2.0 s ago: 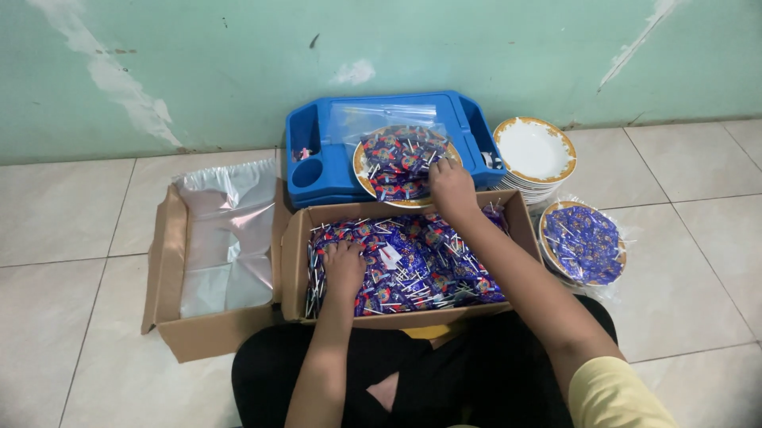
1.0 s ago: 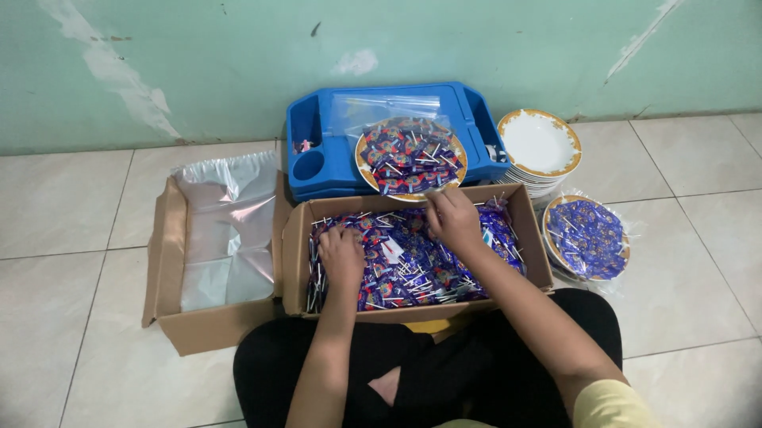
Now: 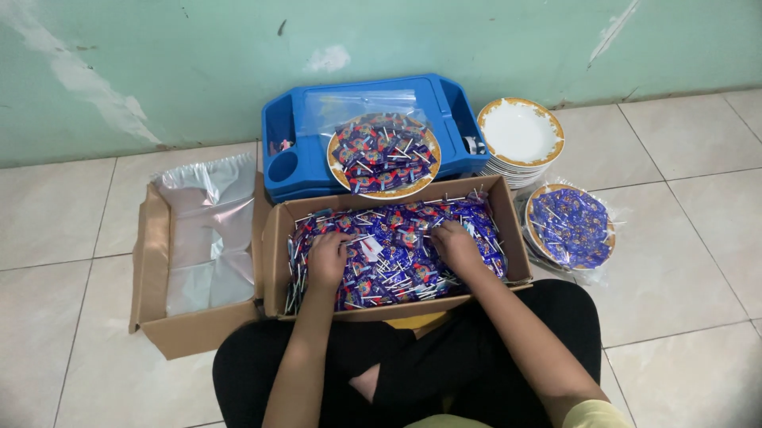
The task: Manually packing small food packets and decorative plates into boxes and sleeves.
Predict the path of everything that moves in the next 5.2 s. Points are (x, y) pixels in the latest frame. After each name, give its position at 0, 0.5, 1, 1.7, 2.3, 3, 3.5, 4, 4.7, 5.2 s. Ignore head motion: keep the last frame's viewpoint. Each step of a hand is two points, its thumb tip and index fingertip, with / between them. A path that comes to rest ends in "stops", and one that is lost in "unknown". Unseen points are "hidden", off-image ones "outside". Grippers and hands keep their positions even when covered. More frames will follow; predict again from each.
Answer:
purple lollipop packet: (433, 234) (440, 164) (418, 161) hidden hidden hidden hidden hidden hidden hidden
purple lollipop packet: hidden hidden hidden (383, 235) (406, 169) (408, 159) hidden hidden hidden hidden
purple lollipop packet: hidden hidden hidden hidden hidden hidden hidden (395, 215) (430, 203) (402, 187)
left hand: (345, 245)/(351, 238) (347, 246)/(351, 240) (347, 244)/(351, 236) (364, 247)/(374, 244) (356, 237)/(356, 224) (349, 236)/(354, 223) (360, 258)/(353, 247) (334, 232)/(335, 229) (340, 230)/(339, 229) (339, 231)/(339, 221)
right hand: (433, 238)/(432, 234) (464, 173)/(465, 173) (430, 159)/(433, 156) (391, 245)/(390, 243) (424, 166)/(426, 168) (420, 155)/(419, 153) (430, 241)/(425, 238) (401, 233)/(394, 223) (440, 211)/(435, 199) (415, 192)/(411, 185)

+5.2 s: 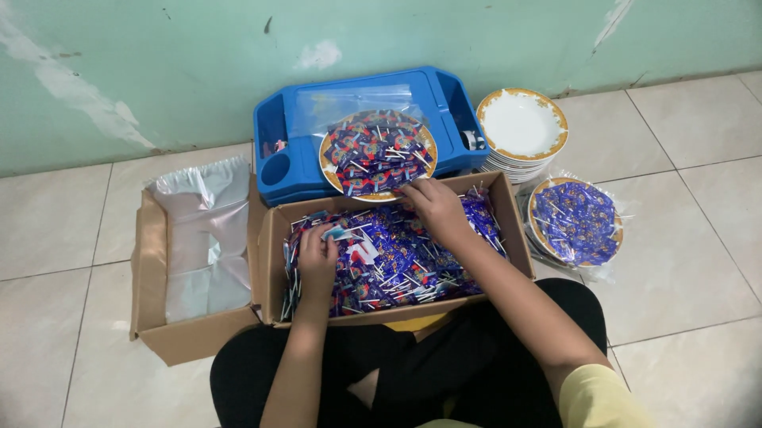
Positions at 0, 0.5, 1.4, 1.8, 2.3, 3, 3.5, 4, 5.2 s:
gold-rimmed plate filled with lollipops: (377, 156) (377, 156) (377, 156) (377, 156) (377, 156) (380, 156) (386, 177) (395, 189) (377, 163)
clear plastic sleeve: (355, 106) (355, 106) (355, 106) (355, 106) (355, 106) (359, 107) (368, 130) (372, 145) (372, 152)
purple lollipop packet: (336, 233) (340, 234) (380, 187) (376, 192) (374, 185) hidden hidden hidden hidden
left hand: (332, 236)/(332, 226) (337, 239)/(335, 229) (391, 201)/(398, 189) (387, 202)/(395, 195) (396, 195)/(393, 191) (327, 182)/(309, 162) (345, 201)/(319, 182) (350, 226)/(338, 215) (347, 228)/(344, 220)
right hand: (408, 195)/(403, 187) (404, 193)/(400, 185) (437, 215)/(433, 208) (438, 216)/(432, 212) (434, 218)/(430, 213) (430, 162)/(432, 152) (434, 198)/(432, 182) (437, 216)/(440, 204) (404, 199)/(406, 187)

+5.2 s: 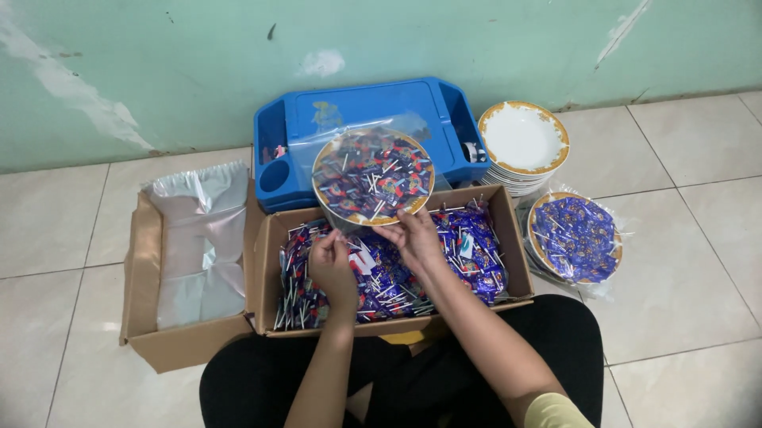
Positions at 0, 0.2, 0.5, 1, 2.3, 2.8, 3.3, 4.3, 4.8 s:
gold-rimmed plate filled with lollipops: (373, 176) (368, 171) (359, 169) (373, 150) (385, 158) (385, 158) (385, 158) (390, 142) (398, 173)
clear plastic sleeve: (369, 163) (362, 161) (356, 159) (375, 159) (374, 180) (389, 196) (389, 177) (389, 152) (394, 177)
left hand: (341, 239)/(338, 231) (341, 241)/(339, 232) (338, 241)/(336, 232) (354, 258)/(354, 249) (328, 204)/(335, 211) (335, 222)/(333, 221) (325, 216)/(335, 218) (385, 227)/(388, 218) (352, 221)/(361, 210)
right hand: (399, 212)/(402, 199) (387, 206)/(398, 192) (401, 190)/(405, 176) (398, 183)/(408, 168) (441, 175)/(441, 189) (452, 199)/(454, 198) (458, 197)/(459, 199) (404, 180)/(411, 180) (419, 212)/(429, 209)

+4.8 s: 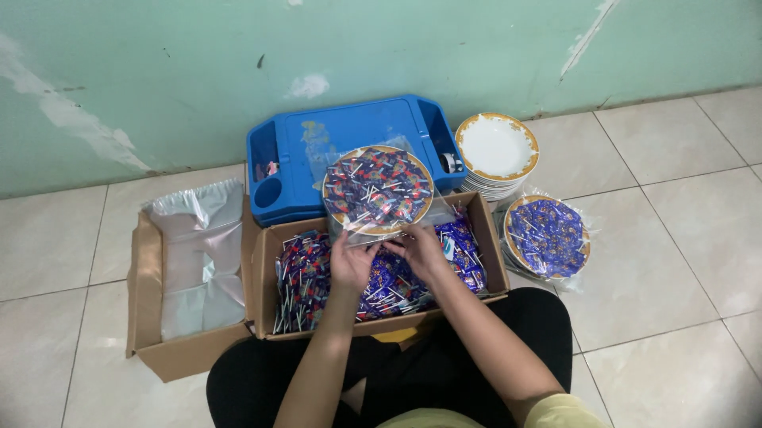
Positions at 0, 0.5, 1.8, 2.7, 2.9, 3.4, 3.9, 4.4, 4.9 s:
gold-rimmed plate filled with lollipops: (377, 190) (391, 194) (558, 222) (551, 227) (550, 229) stops
clear plastic sleeve: (377, 190) (386, 198) (542, 230) (543, 232) stops
empty gold-rimmed white plate: (495, 147) (495, 147) (495, 147) (495, 147) (495, 147) (495, 147) (508, 133) (508, 127) (436, 124)
left hand: (341, 231)/(350, 221) (323, 229)/(340, 215) (515, 221)/(520, 212) (517, 219)/(504, 214) (506, 222)/(501, 223) (519, 224)/(510, 222) (481, 155)/(473, 180) (487, 156)/(475, 168) (387, 177)/(368, 168)
right hand: (400, 221)/(410, 218) (426, 222)/(424, 205) (576, 248)/(579, 238) (579, 238)/(578, 247) (583, 236)/(581, 243) (592, 236)/(595, 246) (524, 182)/(526, 183) (504, 167)/(503, 172) (445, 178)/(443, 181)

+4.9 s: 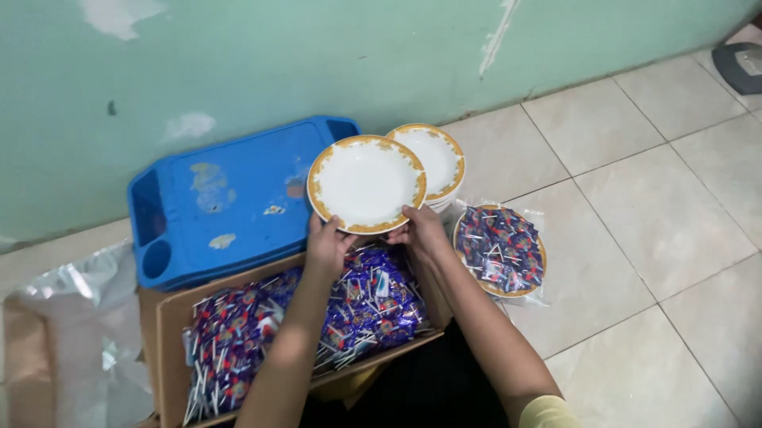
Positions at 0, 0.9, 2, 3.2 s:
empty gold-rimmed white plate: (367, 183) outside stops
clear plastic sleeve: (89, 339) (89, 339) (142, 308) (284, 232)
left hand: (336, 215)/(315, 204) (166, 326)/(151, 310) (185, 344)/(194, 343) (241, 286)/(209, 277)
right hand: (403, 205)/(402, 206) (326, 255)/(317, 263) (168, 341)/(173, 317) (317, 207)/(321, 167)

